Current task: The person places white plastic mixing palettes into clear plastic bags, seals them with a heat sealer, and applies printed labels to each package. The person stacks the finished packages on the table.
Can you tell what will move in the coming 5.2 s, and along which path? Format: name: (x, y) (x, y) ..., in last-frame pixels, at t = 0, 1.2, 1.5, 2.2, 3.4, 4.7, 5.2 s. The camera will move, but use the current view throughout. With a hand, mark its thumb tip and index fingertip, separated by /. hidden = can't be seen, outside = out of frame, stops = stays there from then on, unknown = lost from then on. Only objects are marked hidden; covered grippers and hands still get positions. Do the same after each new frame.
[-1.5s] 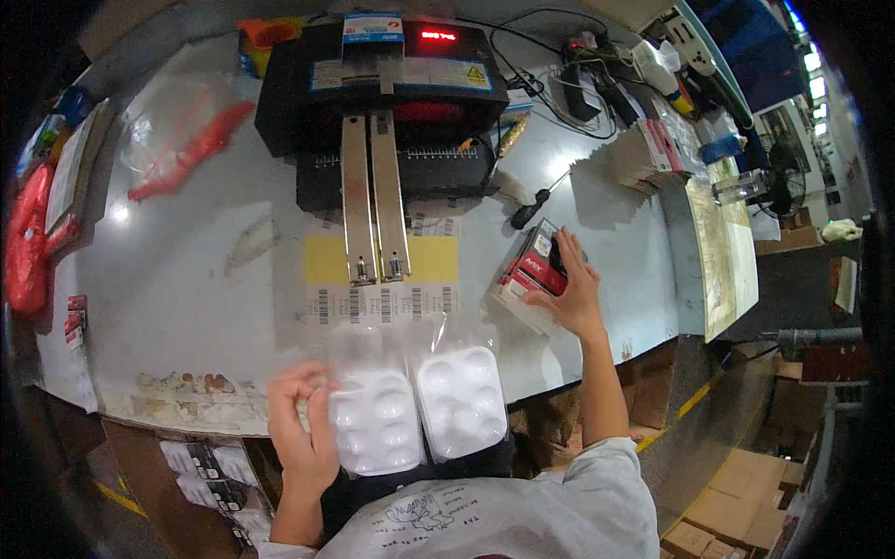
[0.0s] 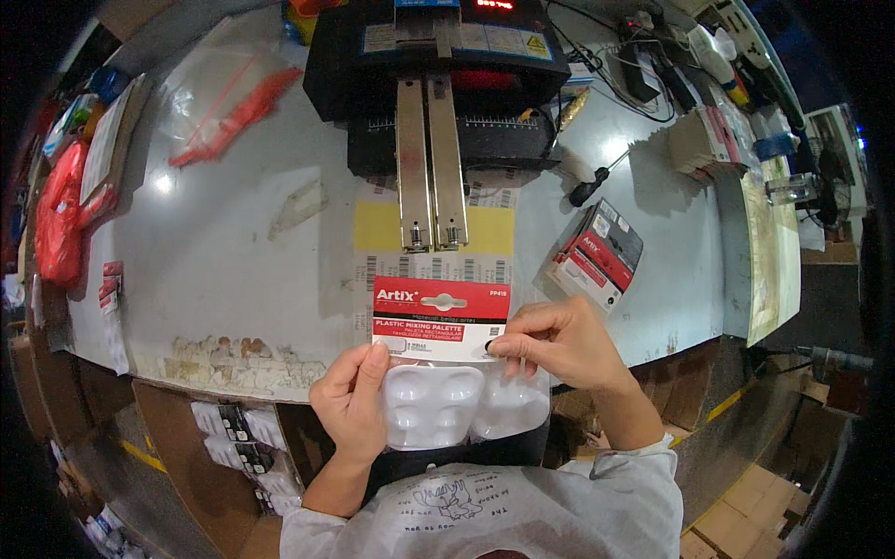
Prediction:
bagged white palette: (431, 405) (427, 337) (428, 332) (203, 319) stops
bagged white palette: hidden (419, 423) (419, 423) (415, 401) (428, 404) (234, 338) (234, 338)
bagged white palette: hidden hidden hidden hidden hidden (395, 422) (438, 432)
red Artix header card: (439, 319) (407, 236) (409, 231) (186, 282) stops
red Artix header card: hidden hidden hidden (629, 249) (428, 309) (224, 269) (224, 269)
red Artix header card: hidden hidden hidden hidden (603, 248) (605, 285) (477, 344)
left hand: (379, 350)/(389, 348) (377, 268)/(385, 284) (376, 261)/(384, 274) (383, 360)/(374, 354) (376, 335)/(383, 347) (387, 373)/(377, 369) (427, 371)/(432, 370)
right hand: (492, 338)/(495, 340) (476, 258)/(472, 275) (480, 250)/(475, 260) (600, 257)/(629, 224) (488, 331)/(486, 346) (570, 313)/(581, 259) (466, 362)/(482, 337)

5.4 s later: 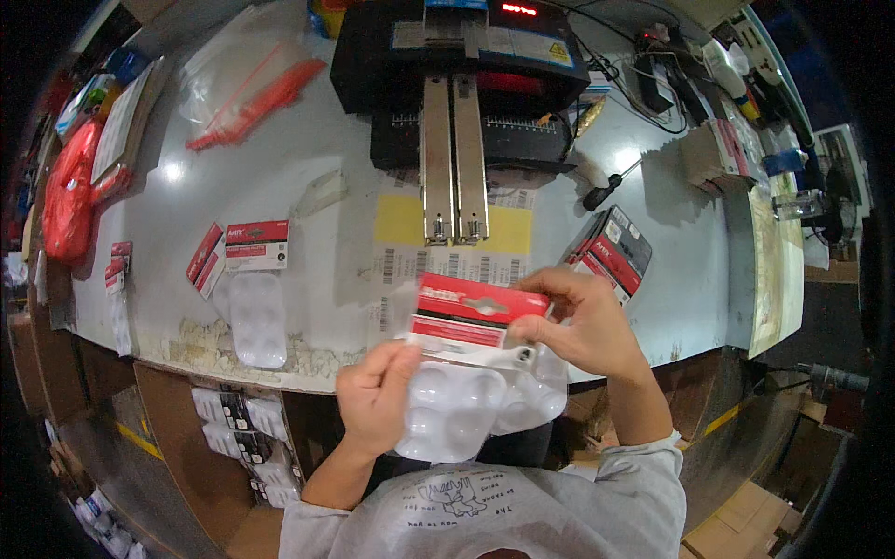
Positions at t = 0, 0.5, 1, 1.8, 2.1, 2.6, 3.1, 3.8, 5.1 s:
bagged white palette: (450, 409) (433, 384) (440, 373) (284, 319) (271, 312) stops
bagged white palette: hidden hidden hidden (428, 384) (428, 384) (454, 422) (449, 413) (439, 322) (273, 312)
red Artix header card: (475, 321) (444, 284) (438, 274) (272, 244) (243, 241) stops
red Artix header card: (613, 252) (613, 252) (613, 252) (608, 254) (604, 257) (501, 326) (472, 328) (435, 228) (280, 230)
left hand: (411, 348)/(419, 349) (388, 309)/(403, 320) (390, 295)/(401, 314) (263, 263)/(241, 255) (394, 342)/(368, 332) (426, 370)/(434, 360) (415, 355)/(423, 357) (396, 248)/(400, 265) (350, 252)/(327, 222)
right hand: (496, 335)/(505, 314) (495, 318)/(492, 337) (492, 293)/(487, 309) (603, 266)/(634, 220) (595, 282)/(630, 223) (510, 345)/(521, 311) (497, 341)/(509, 322) (487, 249)/(479, 260) (488, 237)/(494, 195)

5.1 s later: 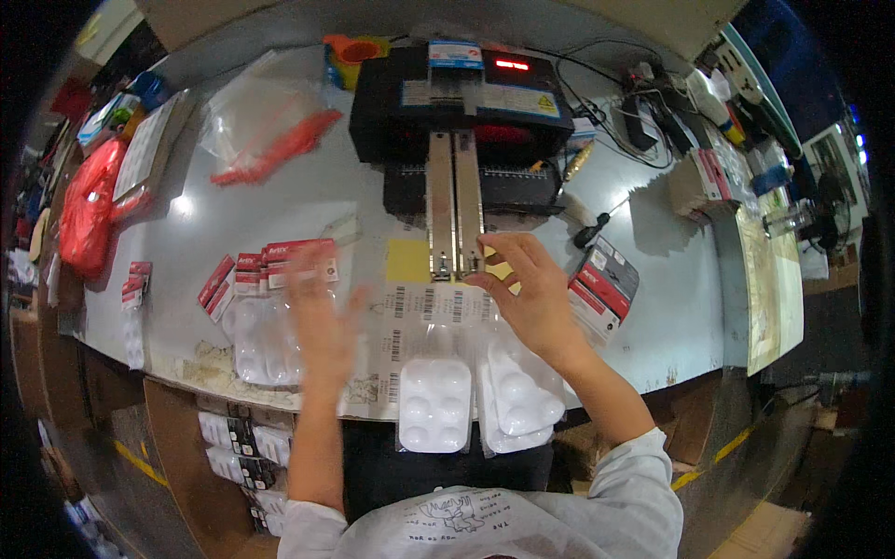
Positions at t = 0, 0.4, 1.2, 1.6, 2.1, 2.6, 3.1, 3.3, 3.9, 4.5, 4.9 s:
bagged white palette: (291, 337) (311, 333) stops
metal staple tray: (442, 271) (447, 269) (441, 294) (441, 304) (444, 320) stops
metal staple tray: (473, 268) (473, 266) (467, 297) (464, 314) (449, 316) stops
strip of staples: hidden hidden hidden hidden hidden (491, 94) (478, 392) (469, 388) (464, 378) (406, 352) (485, 379)
strip of staples: hidden hidden hidden hidden hidden hidden hidden hidden (474, 382) (477, 331) (478, 293)
left hand: (363, 286)/(344, 259) (430, 277)/(432, 264) (441, 331)/(442, 318) (445, 320)/(440, 309) (455, 369)/(446, 359) (442, 374)/(437, 365) (468, 411)/(465, 369) (460, 406)/(463, 375) (446, 394)/(453, 362) (398, 364)/(409, 343) (461, 401)/(473, 365)
right hand: (486, 273)/(491, 236) (483, 277)/(483, 244) (482, 328)/(477, 319) (482, 351)/(475, 340) (483, 126)/(477, 89) (496, 102)/(490, 81) (477, 398)/(465, 379) (473, 393)/(465, 375) (481, 378)/(472, 360) (503, 346)/(491, 312) (491, 327)/(485, 298)

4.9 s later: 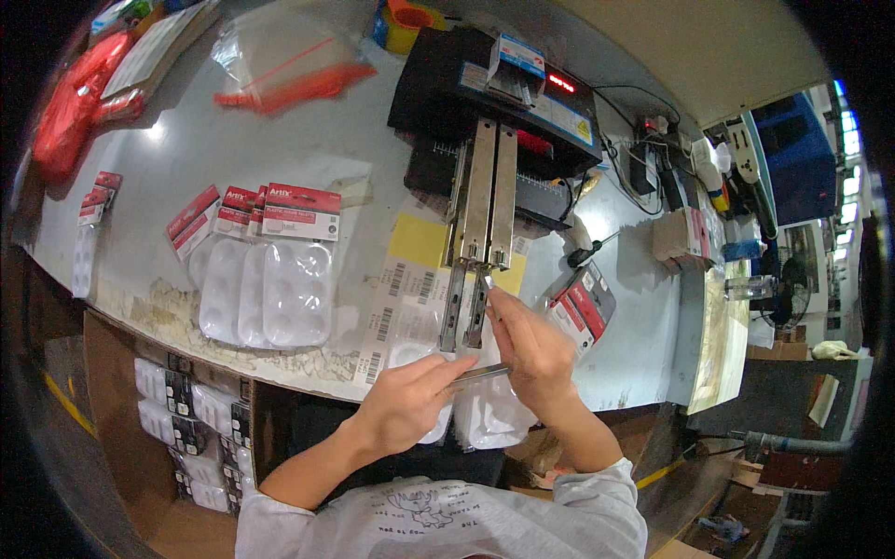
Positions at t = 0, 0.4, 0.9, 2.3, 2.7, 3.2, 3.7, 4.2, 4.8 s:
metal staple tray: (452, 307) (452, 307) (452, 307) (452, 307) (452, 307) (452, 307) (452, 307) (456, 295) (464, 264)
metal staple tray: (477, 309) (477, 309) (477, 309) (477, 309) (477, 309) (477, 309) (477, 309) (477, 309) (494, 280)
strip of staples: (480, 373) (467, 396) (484, 370) hidden (455, 391) (472, 308) (525, 92) hidden hidden
strip of staples: (488, 288) (478, 309) (479, 310) hidden hidden (471, 322) (471, 322) (471, 322) (478, 289)
left hand: (450, 392)/(470, 357) (444, 413)/(466, 378) (450, 384)/(470, 345) (447, 388)/(450, 345) (442, 397)/(448, 369) (455, 358)/(431, 307) (442, 368)/(441, 351) (439, 322)/(441, 306) (442, 273)/(438, 233)
right hand: (493, 323)/(498, 294) (483, 325)/(491, 286) (482, 334)/(488, 292) (464, 318)/(470, 294) (456, 351)/(456, 312) (523, 290)/(523, 267) (533, 104)/(537, 93) (531, 337)/(540, 322) (471, 310)/(505, 279)

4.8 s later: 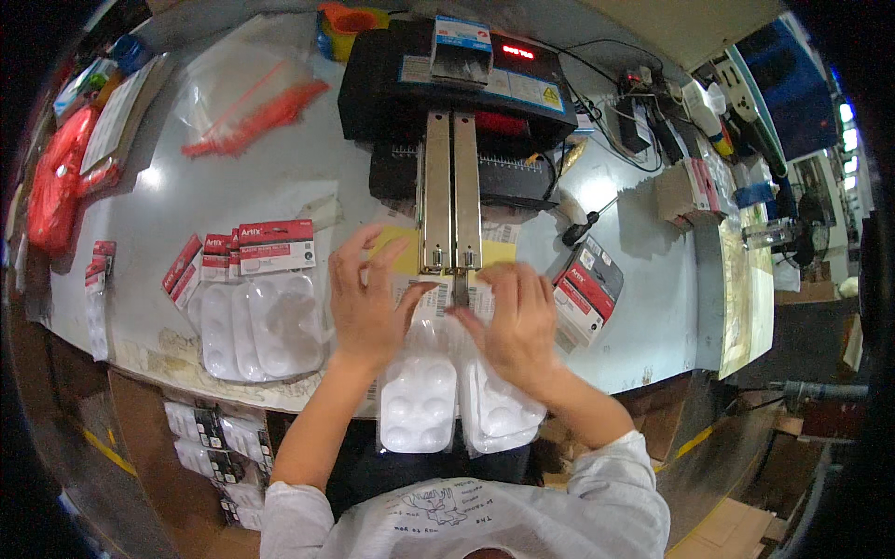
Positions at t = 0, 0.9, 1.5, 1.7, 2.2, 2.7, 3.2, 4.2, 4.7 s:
bagged white palette: (418, 402) (418, 402) (418, 402) (393, 403) (439, 424) (432, 421) (418, 422) (426, 413) hidden
metal staple tray: (461, 286) (465, 271) (467, 263) stops
left hand: (422, 280)/(403, 243) (401, 382)/(373, 377) (388, 357)/(373, 354) (344, 359)/(345, 355) (407, 362)/(422, 354) (399, 366)/(414, 361) (395, 369)/(410, 367) (373, 364)/(392, 366) (371, 344)/(387, 341)
right hand: (458, 314)/(483, 278) (441, 274)/(445, 230) (589, 295)/(602, 278) (558, 300)/(596, 251) (561, 295)/(593, 244) (566, 205)/(572, 193) (617, 233)/(614, 217) (591, 262)/(595, 266) (584, 259)/(579, 245)

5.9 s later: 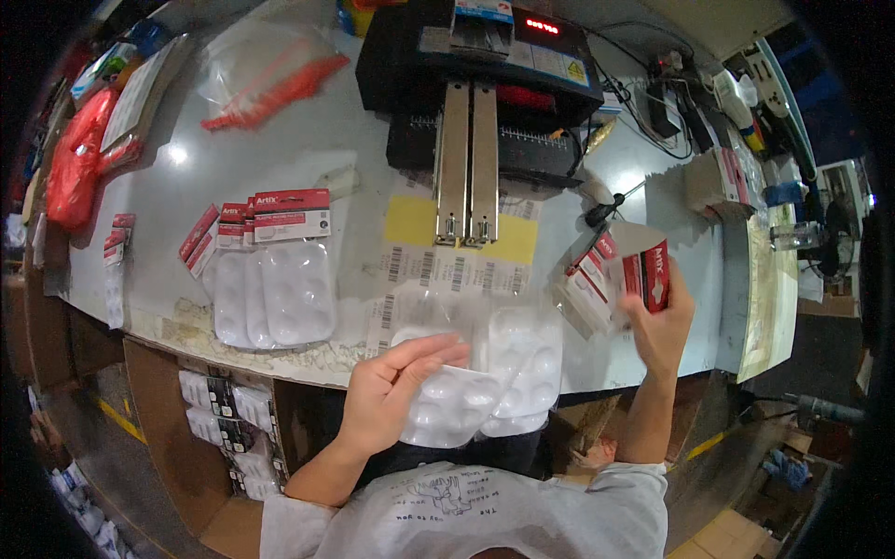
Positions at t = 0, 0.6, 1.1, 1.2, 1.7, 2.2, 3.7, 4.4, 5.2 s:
bagged white palette: (447, 405) (451, 413) (438, 382) (439, 384) (439, 319) (361, 328) (341, 277) (341, 277) hidden
bagged white palette: hidden hidden hidden hidden (435, 385) (435, 385) (442, 403) (438, 346) (311, 300)
red Artix header card: (643, 271) (499, 349) (453, 298) (452, 297) (442, 228) (366, 235) (332, 217) stops
red Artix header card: hidden (613, 262) (613, 262) (613, 262) (613, 262) (613, 262) (487, 329) (443, 256) (298, 229)
left hand: (437, 357)/(453, 339) (444, 363)/(450, 363) (387, 325)/(399, 333) (390, 325)/(401, 336) (402, 248)/(406, 263) (316, 260)/(315, 257) (441, 348)/(447, 353) (395, 270)/(398, 286) (443, 329)/(419, 311)
right hand: (596, 297)/(628, 246) (490, 354)/(499, 337) (510, 339)/(501, 343) (507, 340)/(500, 348) (492, 255)/(485, 265) (578, 243)/(575, 237) (474, 347)/(491, 317) (494, 281)/(487, 294) (584, 286)/(622, 242)

